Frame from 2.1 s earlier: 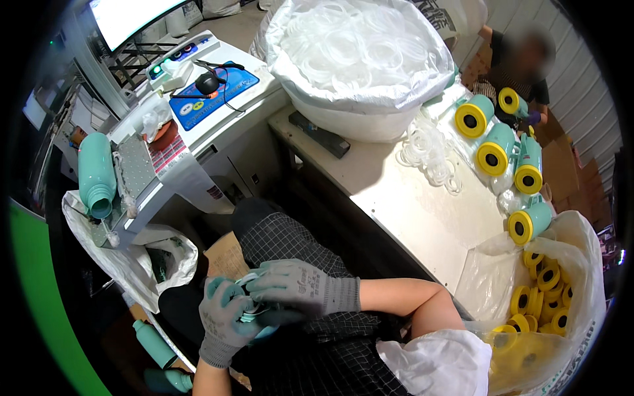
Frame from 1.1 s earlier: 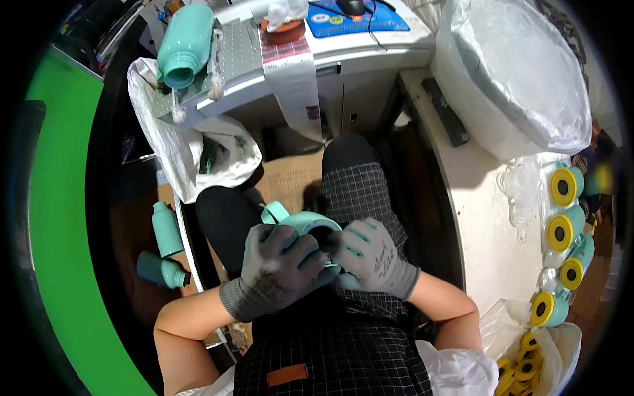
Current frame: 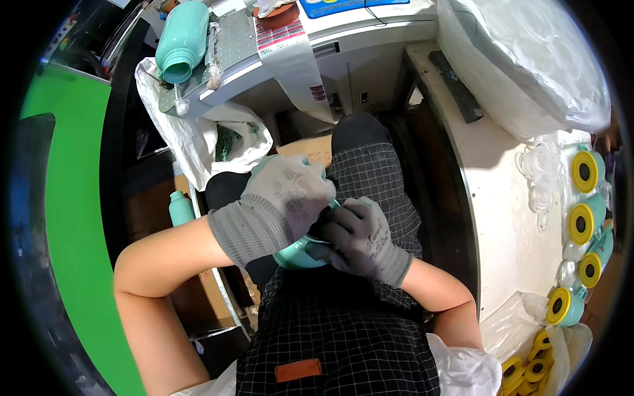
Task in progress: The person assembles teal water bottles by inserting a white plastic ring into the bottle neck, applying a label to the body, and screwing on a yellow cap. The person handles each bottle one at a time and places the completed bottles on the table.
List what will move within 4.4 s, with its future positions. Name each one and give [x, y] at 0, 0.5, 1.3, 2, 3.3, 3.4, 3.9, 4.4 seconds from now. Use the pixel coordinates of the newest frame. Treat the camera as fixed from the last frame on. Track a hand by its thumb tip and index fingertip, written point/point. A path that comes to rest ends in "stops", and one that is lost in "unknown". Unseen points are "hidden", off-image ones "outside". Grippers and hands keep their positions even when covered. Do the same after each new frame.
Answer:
teal bottle with handle: [300, 247] [312, 226] [314, 218] [314, 218] [291, 222] [289, 224] [325, 138] [225, 31]
teal bottle with handle: [182, 41] [182, 41] [182, 41] [182, 41] [182, 41] [182, 41] [182, 41] [154, 212]
small red and white barcode label: hidden hidden [315, 104] [317, 111] [254, 223] [260, 225] [316, 94] hidden
left hand: [306, 211]/[306, 201] [290, 94]/[279, 94] [314, 105]/[299, 93] [309, 120]/[298, 114] [249, 227]/[252, 225] [256, 229]/[255, 230] [199, 104]/[179, 78] [207, 242]/[140, 210]
right hand: [317, 249]/[324, 231] [352, 241]/[352, 217] [320, 121]/[319, 107] [326, 121]/[327, 104] [344, 279]/[363, 218] [347, 278]/[360, 219] [378, 206]/[412, 146] [271, 78]/[255, 11]

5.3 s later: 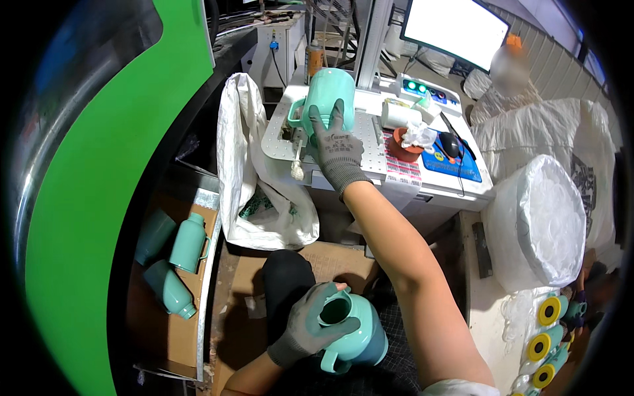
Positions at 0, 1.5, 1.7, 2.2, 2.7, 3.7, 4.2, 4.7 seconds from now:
teal bottle with handle: [352, 330] [373, 322] [368, 324] [381, 313] [394, 325] [562, 293] hidden hidden
yellow cap with black centre: hidden hidden outside [472, 315] [444, 324] [537, 310] hidden hidden
left hand: [356, 325]/[343, 286] [379, 282]/[385, 255] [367, 283]/[375, 257] [319, 275]/[334, 272] [317, 298]/[328, 296] [387, 340]/[407, 313] [247, 297]/[231, 287] [170, 299]/[173, 300]
right hand: [315, 145]/[313, 107] outside outside [481, 332]/[493, 316] [445, 350]/[454, 323] [540, 328]/[539, 314] [458, 321]/[452, 309] [368, 345]/[362, 337]

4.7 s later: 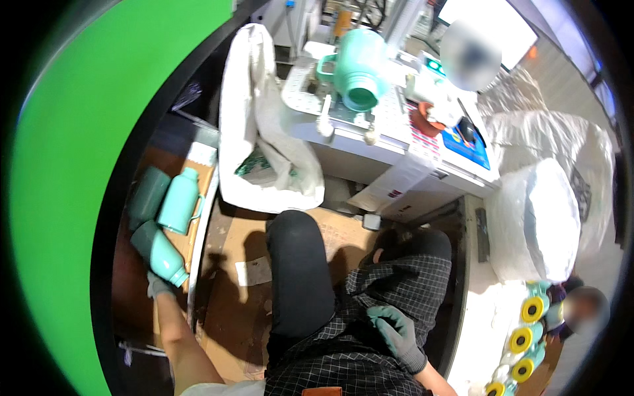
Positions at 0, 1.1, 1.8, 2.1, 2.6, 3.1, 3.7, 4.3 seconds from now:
teal bottle with handle: [160, 253] [425, 323] [404, 299] [415, 305] [421, 310] [405, 308] [404, 320] [397, 312]
translucent white plastic ring: hidden hidden hidden hidden [486, 313] [488, 304] [404, 294] hidden
teal cross-shaped plastic sprue: hidden [419, 310] [484, 319] hidden hidden hidden hidden hidden
left hand: [158, 264]/[161, 264] [410, 326]/[426, 292] [405, 316]/[410, 260] [398, 328]/[405, 281] [397, 308]/[406, 261] [393, 307]/[402, 255] [397, 303]/[389, 288] [406, 283]/[411, 275]
right hand: [380, 322]/[373, 314] [425, 324]/[426, 312] [476, 317]/[478, 308] [435, 236]/[449, 209] [484, 310]/[487, 308] [488, 301]/[487, 300] [398, 310]/[405, 291] [388, 311]/[396, 297]

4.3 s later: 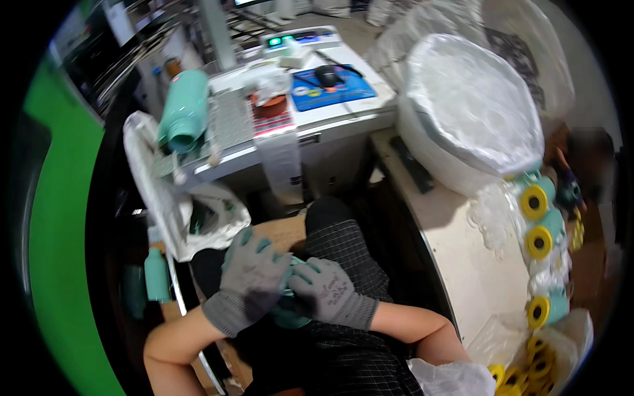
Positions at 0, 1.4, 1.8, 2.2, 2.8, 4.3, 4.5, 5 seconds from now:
teal bottle with handle: [287, 300] [307, 287] [307, 287] [307, 287] [307, 287] [300, 288] [284, 289] [281, 291]
long white strip of red labels: [280, 158] [283, 169] [280, 163] [282, 165] [280, 173] [279, 162] stops
small red and white barcode label: hidden [313, 205] [308, 202] [263, 233] [209, 270] [200, 272] stops
small red and white barcode label: hidden hidden hidden hidden [306, 218] [281, 295] [257, 287] [272, 282]
left hand: [284, 270]/[284, 260] [281, 212]/[271, 188] [301, 208]/[294, 198] [299, 208]/[293, 200] [210, 269]/[196, 268] [289, 301]/[280, 293] [247, 290]/[249, 290] [234, 301]/[220, 298]
right hand: [290, 300]/[290, 285] [312, 213]/[310, 206] [308, 213]/[304, 205] [307, 215]/[303, 204] [314, 223]/[305, 212] [359, 317]/[359, 280] [339, 325]/[345, 282] [343, 322]/[347, 280]

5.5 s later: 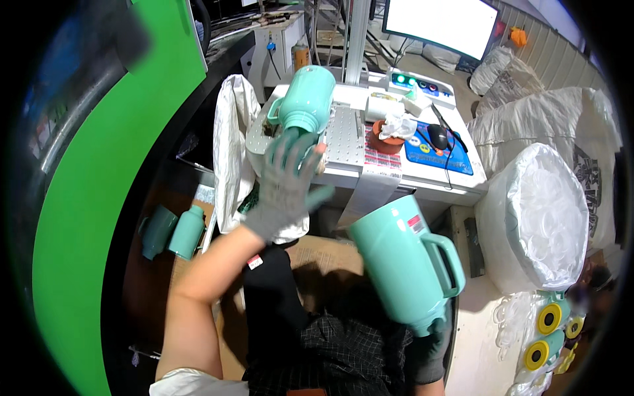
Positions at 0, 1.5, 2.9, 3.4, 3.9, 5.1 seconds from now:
teal bottle with handle: [306, 102] [317, 322] [360, 311] [369, 315] [436, 357] hidden
teal bottle with handle: [404, 265] [302, 104] stops
yellow cap with black centre: hidden outside [430, 322] [446, 323] [476, 351] hidden
small red and white barcode label: hidden hidden [371, 303] [394, 317] hidden hidden
left hand: [325, 185]/[325, 143] [287, 298]/[289, 262] [296, 282]/[307, 287] [279, 273]/[290, 277] [389, 390]/[426, 348] [374, 196]/[368, 191]
right hand: [442, 318]/[439, 286] [376, 278]/[397, 255] [400, 351]/[427, 315] [431, 344]/[439, 312] [463, 351]/[450, 340] [372, 149]/[406, 123]

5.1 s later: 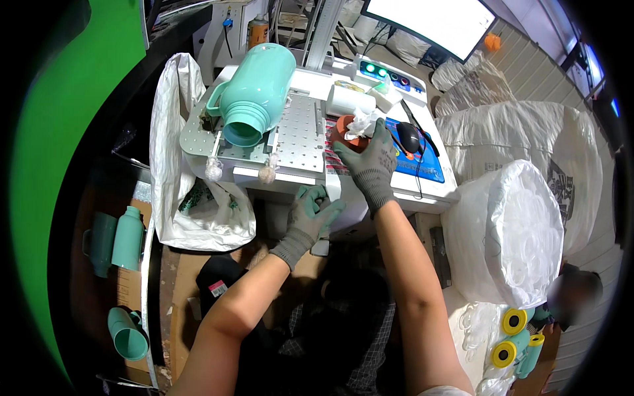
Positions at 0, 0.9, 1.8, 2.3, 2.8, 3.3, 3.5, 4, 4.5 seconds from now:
teal bottle with handle: [128, 239] [128, 239] [128, 239] [121, 244] [246, 337] [340, 382] [339, 380] [320, 368] [303, 382]
long white strip of red labels: [334, 178] [343, 215] [330, 208] stops
orange-brown pot holding white tissue: [350, 133] [354, 117] [346, 129] stops
teal cross-shaped plastic sprue: hidden hidden hidden hidden hidden [340, 376] [344, 380] [365, 391] [314, 279]
left hand: [336, 203]/[328, 196] [324, 299]/[309, 300] [152, 312]/[147, 313] [127, 247]/[125, 255] [218, 346]/[201, 316] [339, 391]/[352, 350] [349, 393]/[374, 349] [341, 389]/[339, 331] outside/[317, 357]
right hand: [336, 148]/[379, 120] [335, 127]/[370, 112] [368, 302]/[387, 279] [343, 323]/[355, 297] [350, 325]/[313, 274] [383, 390]/[381, 345] [353, 389]/[349, 371] [362, 387]/[367, 382] [300, 287]/[333, 250]

